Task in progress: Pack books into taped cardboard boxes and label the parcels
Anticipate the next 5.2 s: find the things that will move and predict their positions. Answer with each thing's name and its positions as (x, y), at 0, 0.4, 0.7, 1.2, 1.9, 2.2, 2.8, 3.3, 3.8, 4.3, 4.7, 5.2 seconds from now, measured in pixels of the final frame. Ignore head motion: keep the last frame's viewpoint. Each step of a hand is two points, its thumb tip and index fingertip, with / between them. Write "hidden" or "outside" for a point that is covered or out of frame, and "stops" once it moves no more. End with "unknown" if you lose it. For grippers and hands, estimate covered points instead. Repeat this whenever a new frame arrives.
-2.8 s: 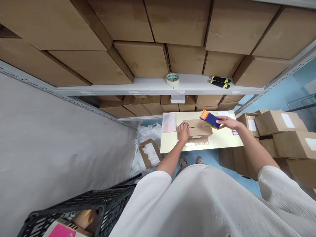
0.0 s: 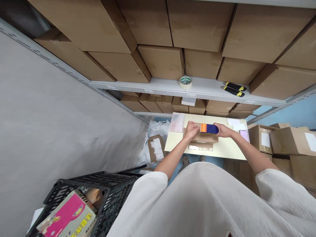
orange and blue tape dispenser: (209, 128) (206, 129) (207, 129) (205, 127) (205, 125) (205, 126) (205, 129) (208, 131) (231, 136) (234, 136) (224, 134) (223, 136)
left hand: (161, 130)/(157, 125) (157, 129)/(150, 125) (149, 128)/(141, 124) (148, 131)/(142, 129) (154, 132)/(149, 131) (152, 132)/(150, 131) (161, 143)/(159, 125) stops
right hand: (178, 136)/(176, 131) (177, 137)/(175, 132) (178, 137)/(176, 131) (179, 135)/(176, 131) (179, 135)/(176, 130) (178, 135)/(176, 130) (176, 135)/(174, 130) (180, 136)/(177, 132) (201, 137)/(196, 133) (204, 138)/(199, 133) (190, 136)/(188, 132) (184, 135)/(184, 133)

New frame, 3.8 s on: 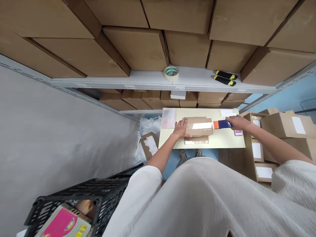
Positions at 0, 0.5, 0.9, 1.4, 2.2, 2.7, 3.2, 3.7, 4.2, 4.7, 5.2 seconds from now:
small cardboard box: (198, 129) (199, 128) (199, 128) (199, 130) (200, 132) (201, 132) (199, 131) (200, 122) (198, 125) stops
orange and blue tape dispenser: (223, 124) (225, 125) (216, 124) (215, 126) (222, 130) (222, 130) (226, 130) stops
left hand: (155, 138)/(151, 121) (154, 138)/(150, 120) (155, 138)/(151, 120) (155, 138)/(151, 120) (154, 138)/(150, 120) (155, 134)/(150, 120) (153, 126)/(148, 119) (147, 118)/(147, 117) (147, 130)/(146, 126) unknown
right hand: (194, 128)/(189, 125) (197, 128)/(192, 124) (183, 127)/(181, 124) (178, 128)/(178, 125) (184, 130)/(187, 128) (181, 127)/(182, 126) (166, 125)/(170, 120) (175, 118)/(175, 117) (173, 129)/(173, 130) (172, 118)/(175, 116) (178, 122)/(177, 121)

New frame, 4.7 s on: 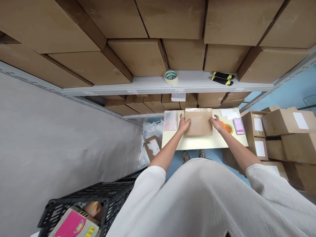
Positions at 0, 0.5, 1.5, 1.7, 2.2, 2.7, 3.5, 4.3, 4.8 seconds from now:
small cardboard box: (198, 122) (198, 123) (199, 125) (199, 125) (199, 122) (199, 125) (200, 126) (198, 126) (199, 129)
plastic-wrapped pink books: (171, 120) (171, 120) (171, 120) (171, 120) (171, 120) (168, 118) (168, 120) (178, 104) (198, 125)
right hand: (173, 118)/(176, 116) (179, 121)/(178, 121) (172, 135)/(170, 120) (171, 137)/(166, 119) (172, 137)/(167, 119) (173, 138)/(169, 120) (172, 138)/(168, 120) (171, 137)/(167, 120) (171, 135)/(173, 116)

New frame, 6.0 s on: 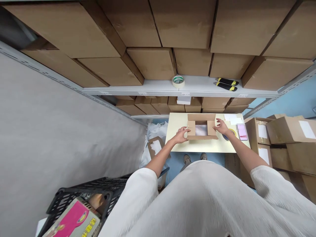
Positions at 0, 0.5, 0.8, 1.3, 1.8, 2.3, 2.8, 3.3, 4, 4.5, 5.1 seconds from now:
small cardboard box: (202, 127) (202, 130) (201, 131) (196, 128) (195, 127) (194, 128) (196, 129) (198, 125) (197, 122) stops
orange and blue tape dispenser: (230, 134) (230, 134) (230, 134) (230, 134) (226, 134) (224, 134) (221, 129) (202, 120) stops
left hand: (151, 141)/(153, 133) (152, 131)/(151, 130) (152, 130)/(151, 125) (155, 135)/(157, 129) (154, 133)/(156, 127) (154, 133)/(156, 127) (154, 133)/(156, 127) (155, 132)/(157, 126) (154, 133)/(157, 126) (155, 118)/(158, 123) (157, 121)/(155, 123)
right hand: (175, 128)/(177, 120) (178, 128)/(177, 123) (176, 130)/(174, 128) (170, 129)/(169, 125) (188, 135)/(191, 134) (187, 138)/(188, 138) (186, 132)/(185, 131) (171, 122)/(170, 121) (172, 127)/(171, 121) stops

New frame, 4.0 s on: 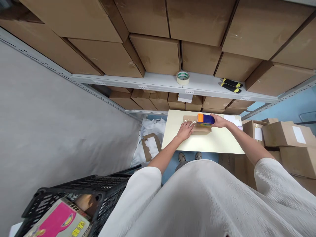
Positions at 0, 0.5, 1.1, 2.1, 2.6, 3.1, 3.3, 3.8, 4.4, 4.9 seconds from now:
orange and blue tape dispenser: (206, 119) (208, 120) (206, 121) (201, 118) (199, 115) (199, 116) (199, 116) (199, 119) (210, 122) (226, 125)
left hand: (154, 132)/(157, 126) (157, 118)/(159, 122) (158, 120)/(156, 123) (139, 121)/(139, 123) (143, 123)/(143, 125) (147, 124)/(147, 126) (147, 125)/(146, 124) (154, 132)/(152, 117) stops
right hand: (173, 127)/(172, 121) (174, 128)/(174, 121) (174, 129)/(173, 122) (171, 126)/(170, 120) (170, 125)/(170, 120) (171, 126)/(170, 120) (170, 126)/(170, 120) (169, 126)/(168, 120) (181, 126)/(177, 122) (197, 128)/(193, 124)

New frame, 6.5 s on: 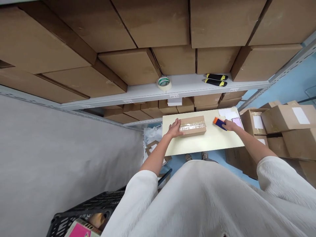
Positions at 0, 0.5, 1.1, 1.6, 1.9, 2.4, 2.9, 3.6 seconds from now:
left hand: (148, 134)/(144, 120) (148, 135)/(144, 120) (148, 135)/(146, 123) (152, 137)/(150, 124) (153, 136)/(150, 124) (167, 131)/(169, 124) (184, 125)/(184, 120) (188, 125)/(188, 122)
right hand: (184, 126)/(186, 124) (181, 132)/(183, 130) (172, 125)/(171, 122) (157, 134)/(157, 124) (160, 132)/(162, 122) (181, 129)/(184, 124) (197, 121)/(196, 118) (195, 118)/(194, 117)

